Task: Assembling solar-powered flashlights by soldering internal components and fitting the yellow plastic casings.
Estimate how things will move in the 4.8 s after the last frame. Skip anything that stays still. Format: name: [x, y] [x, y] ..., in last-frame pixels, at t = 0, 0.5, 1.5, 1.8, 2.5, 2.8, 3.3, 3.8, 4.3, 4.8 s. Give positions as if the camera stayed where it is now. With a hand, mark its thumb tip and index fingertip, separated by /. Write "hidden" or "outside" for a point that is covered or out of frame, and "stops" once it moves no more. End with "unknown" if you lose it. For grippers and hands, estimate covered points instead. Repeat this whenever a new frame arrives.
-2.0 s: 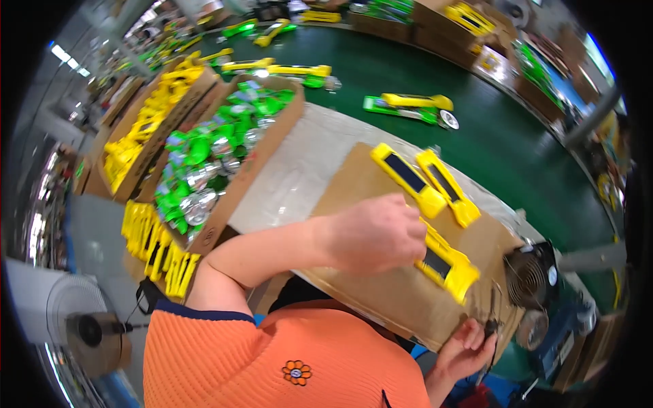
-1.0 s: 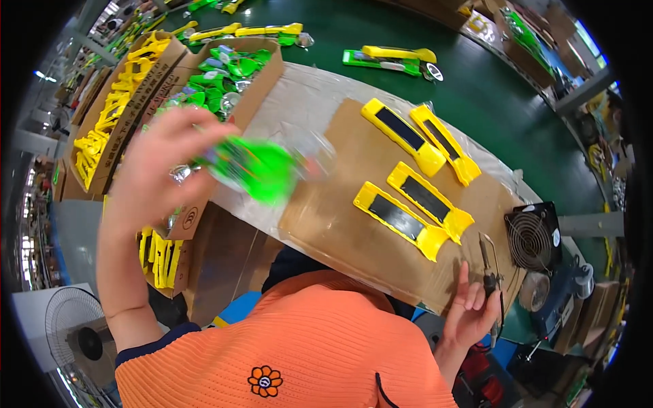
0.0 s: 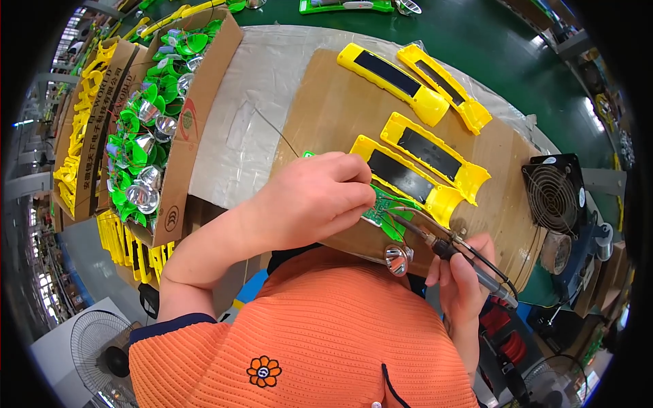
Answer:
soldering iron with solder feed tube: [444, 248] [433, 245] [496, 247] [493, 247] [465, 228] [468, 241] [457, 239] [467, 241] [457, 239] [471, 242]
green flashlight half with circuit board and reflector: [373, 207] [374, 208] [379, 229] stops
yellow casing with solar panel: [404, 181] [404, 181] [404, 181] [384, 165] [415, 196] [422, 215] stops
left hand: [362, 210]/[366, 204] [361, 208]/[365, 199] [358, 208]/[363, 200] [412, 224]/[424, 212] [373, 173]/[378, 165] [397, 195]/[399, 195] [390, 194]/[392, 197] stops
right hand: [458, 254]/[465, 247] [443, 252]/[455, 247] [507, 257]/[507, 249] [506, 255]/[503, 254] [476, 231]/[481, 229] [480, 245]/[486, 242] [468, 244]/[477, 241] [478, 246]/[484, 242] [466, 244]/[476, 241] [484, 245]/[489, 242]

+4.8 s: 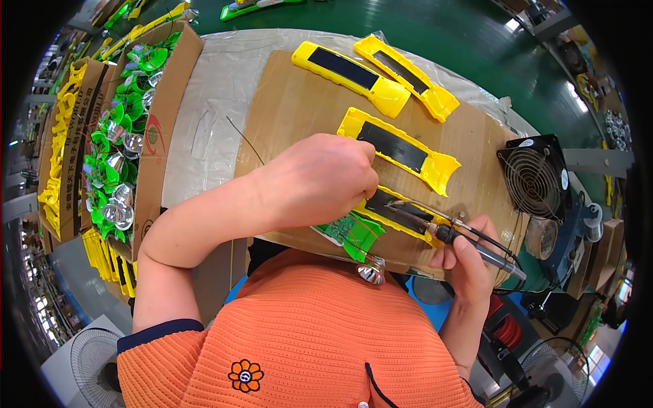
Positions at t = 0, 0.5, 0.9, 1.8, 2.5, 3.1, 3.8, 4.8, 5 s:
soldering iron with solder feed tube: [445, 234] [428, 231] [427, 231] [465, 241] [437, 238] [427, 236] [444, 237] [455, 244] [459, 239]
right hand: [459, 236]/[464, 233] [441, 239]/[452, 233] [440, 237]/[451, 233] [475, 248]/[479, 243] [450, 245]/[459, 241] [436, 242]/[449, 237] [447, 243]/[458, 238] [464, 250]/[470, 248] [469, 246]/[474, 243]

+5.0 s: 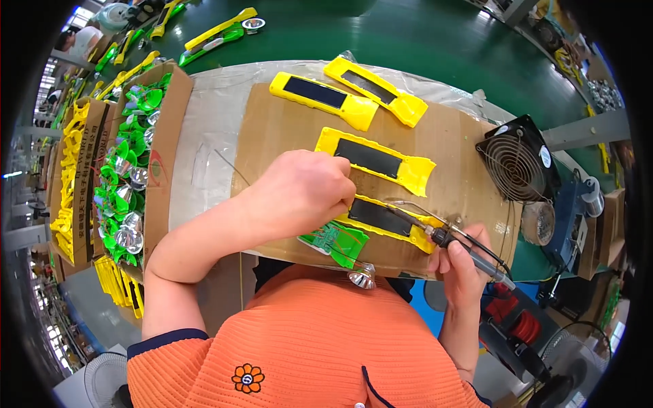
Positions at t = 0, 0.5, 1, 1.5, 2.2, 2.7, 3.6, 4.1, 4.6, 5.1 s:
soldering iron with solder feed tube: [442, 237] [433, 231] [426, 236] [435, 252] [429, 251] [446, 245] [430, 256] [411, 261] [401, 261] [399, 258]
green flashlight half with circuit board and reflector: [329, 239] [329, 239] [329, 239] [329, 239] [329, 239] [329, 239] [329, 239] [334, 224] stops
yellow casing with solar panel: [382, 217] [382, 217] [363, 209] [373, 216] [379, 221] [380, 220] [332, 189] stops
left hand: [340, 207]/[335, 205] [329, 216]/[335, 206] [359, 242]/[365, 235] [359, 222]/[356, 220] [358, 221]/[349, 222] [359, 220]/[350, 221] [288, 203]/[297, 187] [313, 234]/[319, 229] stops
right hand: [453, 242]/[459, 239] [439, 241]/[441, 239] [436, 243]/[438, 241] [448, 255]/[455, 250] [438, 256]/[449, 252] [458, 252]/[457, 248] [443, 260]/[447, 257] [422, 266]/[431, 258] [410, 265]/[420, 258] [410, 261]/[420, 256]

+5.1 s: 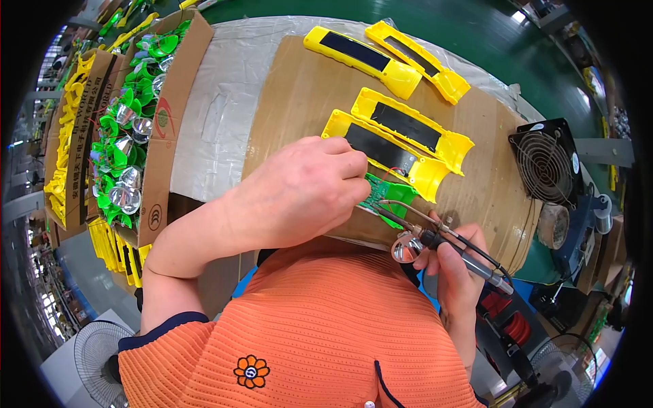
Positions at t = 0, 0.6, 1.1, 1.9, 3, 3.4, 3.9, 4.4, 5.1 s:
soldering iron with solder feed tube: [431, 240] [435, 241] [432, 239] [489, 221] [492, 217] [500, 216] [495, 184] [498, 222] [458, 213]
green flashlight half with circuit board and reflector: [374, 193] [375, 194] [375, 194] [373, 195] outside outside stops
yellow casing with solar panel: [383, 152] [383, 152] [383, 152] [383, 152] outside outside stops
green flashlight half with circuit board and reflector: hidden hidden hidden hidden hidden [172, 43] [146, 34] [361, 164] [371, 172]
left hand: [344, 201]/[353, 192] [347, 202]/[343, 198] [344, 203]/[345, 198] [352, 180]/[358, 173] outside [141, 52]/[154, 35] [132, 44]/[131, 23] [350, 172]/[355, 145] [364, 175]/[365, 164]
right hand: [443, 244]/[451, 240] [447, 247]/[457, 240] [442, 246]/[454, 239] [501, 229]/[498, 227] [503, 225]/[500, 230] [510, 223]/[501, 231] [505, 192]/[505, 192] [511, 231]/[509, 231] [470, 222]/[475, 212]

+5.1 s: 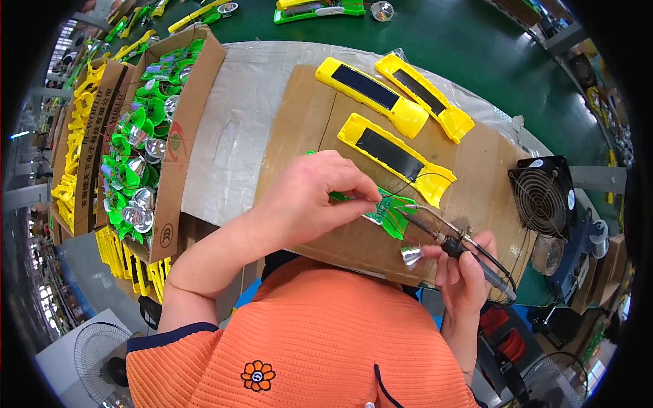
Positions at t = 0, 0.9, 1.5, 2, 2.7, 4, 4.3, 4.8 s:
soldering iron with solder feed tube: [454, 247] [436, 244] [433, 240] [477, 249] [469, 214] [454, 234] [455, 233] [473, 239]
green flashlight half with circuit board and reflector: [375, 209] [379, 206] [380, 207] [380, 207] [420, 246] stops
yellow casing with solar panel: [394, 157] [394, 157] [394, 157] [394, 157] [397, 160] [424, 209] [425, 210] [428, 213]
left hand: [368, 212]/[370, 203] [363, 208]/[363, 201] [362, 208]/[362, 201] [363, 207]/[361, 202] [354, 148]/[362, 139] [399, 192]/[390, 189] stops
right hand: [464, 256]/[470, 245] [449, 251]/[458, 244] [444, 246]/[454, 242] [491, 255]/[492, 248] [480, 223]/[480, 220] [463, 241]/[473, 238] [466, 238]/[472, 237] [482, 245]/[486, 241]

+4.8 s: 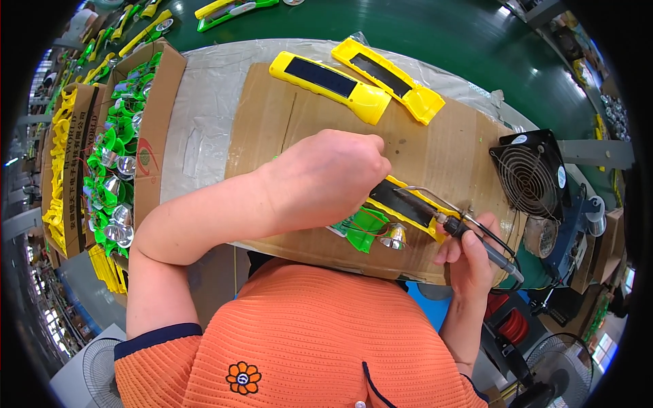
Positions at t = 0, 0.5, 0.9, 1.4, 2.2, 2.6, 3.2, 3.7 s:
soldering iron with solder feed tube: [454, 226] [470, 239] [449, 230] [458, 242] [450, 243] [457, 245] [461, 221] [435, 276]
yellow casing with solar panel: [400, 202] [403, 201] [392, 193] [398, 198] [410, 209] [409, 210] [387, 184] [373, 178]
left hand: [365, 183]/[358, 179] [351, 184]/[352, 181] [378, 220]/[380, 216] [383, 205]/[377, 202] [388, 203]/[379, 199] [387, 204]/[378, 201] [380, 198]/[358, 196] [314, 182]/[327, 170]
right hand: [464, 232]/[469, 227] [480, 246]/[484, 242] [462, 240]/[460, 237] [468, 248]/[476, 244] [458, 250]/[467, 249] [466, 255]/[475, 247] [471, 228]/[472, 227] [448, 288]/[454, 278]

